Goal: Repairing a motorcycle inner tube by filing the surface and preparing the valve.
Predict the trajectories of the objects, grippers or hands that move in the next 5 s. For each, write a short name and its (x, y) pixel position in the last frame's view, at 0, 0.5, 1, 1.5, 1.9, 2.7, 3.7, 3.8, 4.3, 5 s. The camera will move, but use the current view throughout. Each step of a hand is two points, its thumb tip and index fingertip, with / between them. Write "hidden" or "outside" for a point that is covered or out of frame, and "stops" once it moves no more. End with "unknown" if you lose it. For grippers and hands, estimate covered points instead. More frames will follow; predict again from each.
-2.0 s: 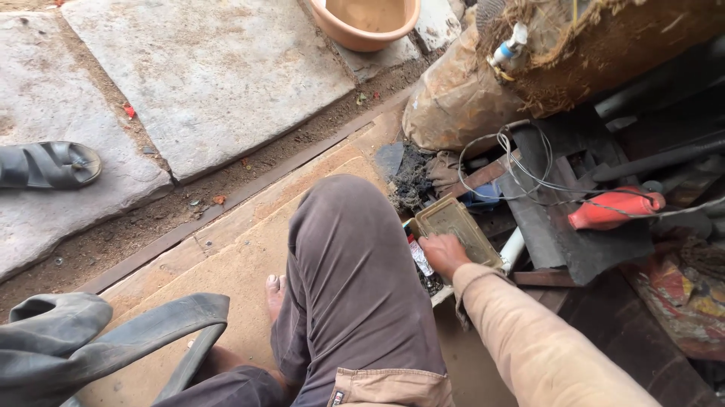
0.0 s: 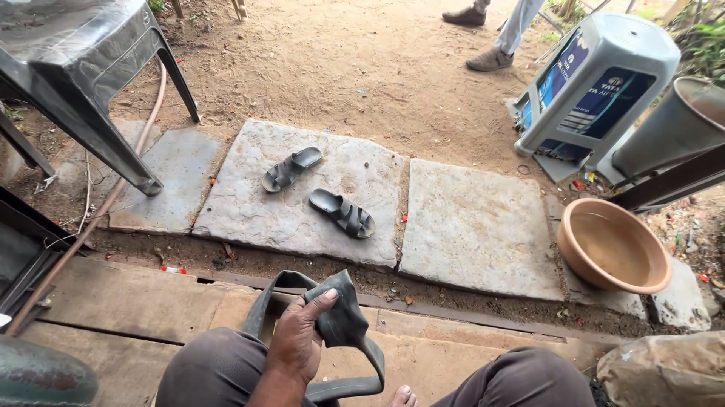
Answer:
grey rubber inner tube: (338, 322) (333, 302) (367, 321) (375, 319) (373, 313) (376, 313) stops
thin bent metal rod tool: hidden hidden hidden (437, 312) (433, 313) (432, 320) (421, 332) (421, 333) (423, 333) (428, 330)
left hand: (329, 295)/(332, 290) (316, 282)/(323, 268) (359, 297)/(372, 294) (378, 295)/(385, 287) (377, 294)/(385, 292) (374, 292)/(378, 291) (372, 296)/(377, 301) stops

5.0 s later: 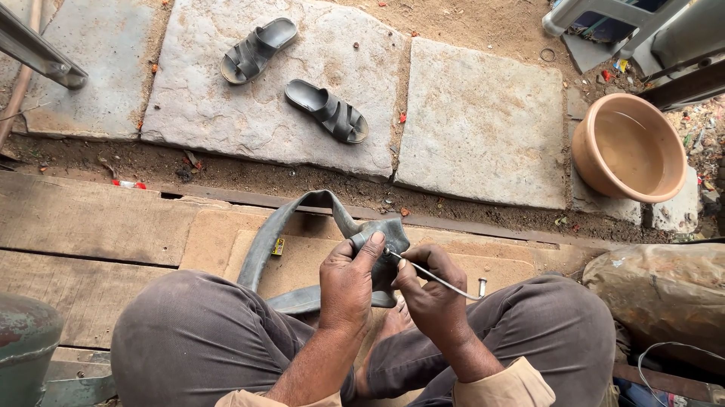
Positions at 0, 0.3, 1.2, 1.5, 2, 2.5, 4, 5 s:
thin bent metal rod tool: (439, 279) (438, 279) (435, 280) (431, 281) (434, 281) (440, 278) (506, 269) outside
right hand: (401, 263)/(403, 261) (401, 263)/(403, 261) (399, 265)/(403, 261) (397, 269)/(400, 263) (398, 267)/(401, 263) (404, 266)/(406, 262) (491, 227)/(456, 220) (600, 397)/(559, 366)

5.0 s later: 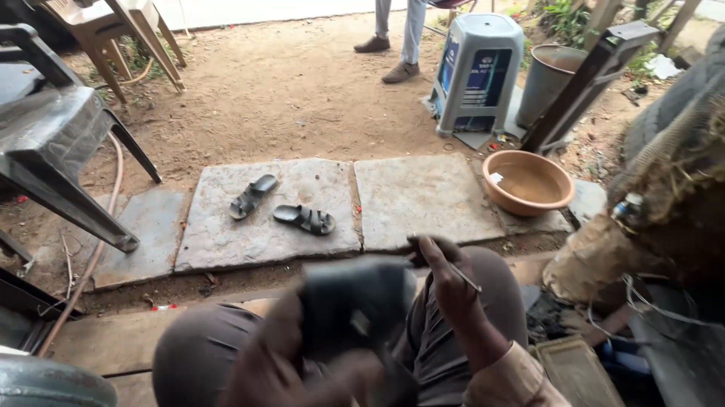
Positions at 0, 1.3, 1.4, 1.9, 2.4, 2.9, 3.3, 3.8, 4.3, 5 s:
grey rubber inner tube: (357, 311) (339, 237) (339, 234) (337, 239) (343, 242) (333, 225) stops
thin bent metal rod tool: (459, 272) (366, 215) (365, 217) (373, 224) (371, 223) (387, 208) (388, 211) (375, 218) stops
left hand: outside/(353, 349) (353, 232)/(348, 221) (352, 234)/(347, 223) (350, 240)/(337, 234) (349, 234)/(335, 238) (341, 227)/(332, 223) (341, 235)/(333, 228) (340, 238)/(333, 233) stops
right hand: (428, 242)/(413, 242) (343, 227)/(345, 220) (341, 228)/(343, 223) (342, 223)/(345, 234) (343, 226)/(340, 238) (371, 200)/(357, 205) (369, 220)/(361, 215) (354, 233)/(349, 226) (350, 236)/(345, 228) (350, 237)/(346, 231)

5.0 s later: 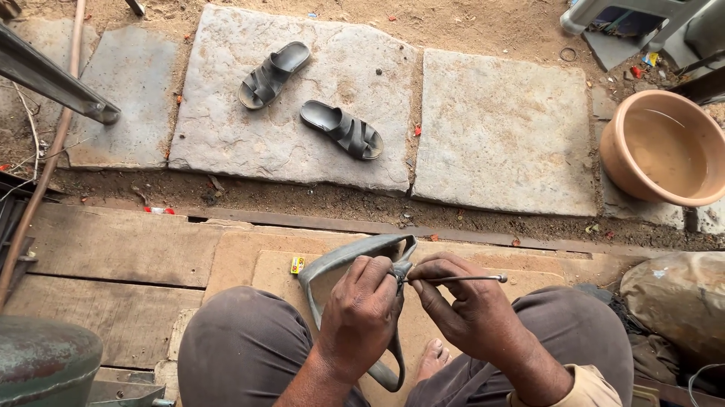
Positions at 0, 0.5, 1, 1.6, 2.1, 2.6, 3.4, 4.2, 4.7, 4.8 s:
thin bent metal rod tool: (458, 278) (457, 278) (456, 261) (459, 274) (464, 283) stops
left hand: (397, 291)/(392, 285) (397, 291)/(392, 288) (394, 294)/(394, 288) (397, 293)/(391, 292) (401, 290)/(391, 289) (404, 292)/(390, 290) (409, 290)/(393, 287) (410, 294)/(392, 292) stops

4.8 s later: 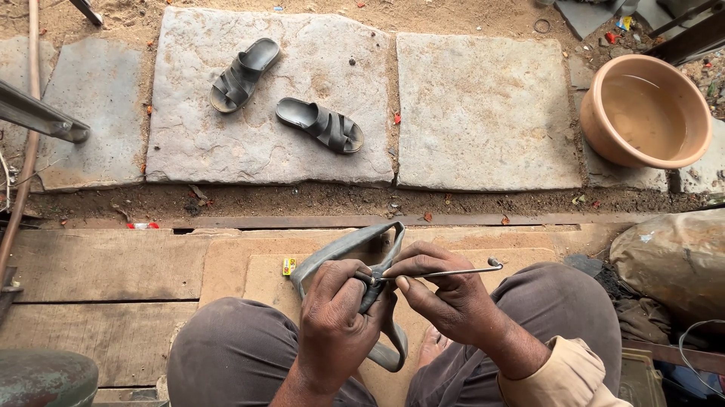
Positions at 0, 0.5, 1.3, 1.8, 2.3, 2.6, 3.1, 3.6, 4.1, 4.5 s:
thin bent metal rod tool: (444, 272) (446, 273) (445, 278) (445, 275) (440, 295) (439, 270) (446, 274) (443, 283) (436, 292) (435, 297)
left hand: (392, 291)/(371, 293) (396, 291)/(371, 291) (394, 291)/(370, 295) (392, 288)/(372, 288) (383, 291)/(373, 288) (382, 291)/(372, 291) (374, 289)/(364, 284) stops

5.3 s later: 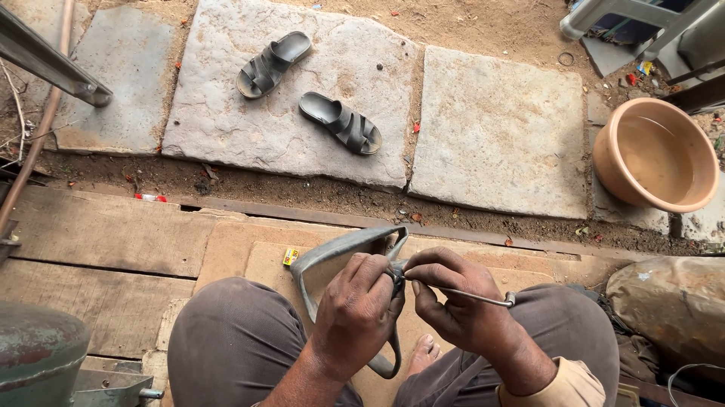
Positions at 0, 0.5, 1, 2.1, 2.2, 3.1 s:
grey rubber inner tube: (392, 266) (393, 267) (393, 268) (394, 268) (395, 268) (423, 321)
thin bent metal rod tool: (462, 293) (462, 280) (463, 275) (464, 286) (464, 287) (550, 237)
left hand: (400, 293)/(389, 288) (401, 291)/(391, 287) (402, 294)/(391, 287) (408, 290)/(393, 284) (406, 291)/(392, 283) (462, 345)/(421, 323)
right hand: (419, 287)/(410, 273) (417, 287)/(409, 279) (420, 283)/(412, 275) (416, 288)/(410, 276) (418, 289)/(410, 279) (520, 236)/(497, 227)

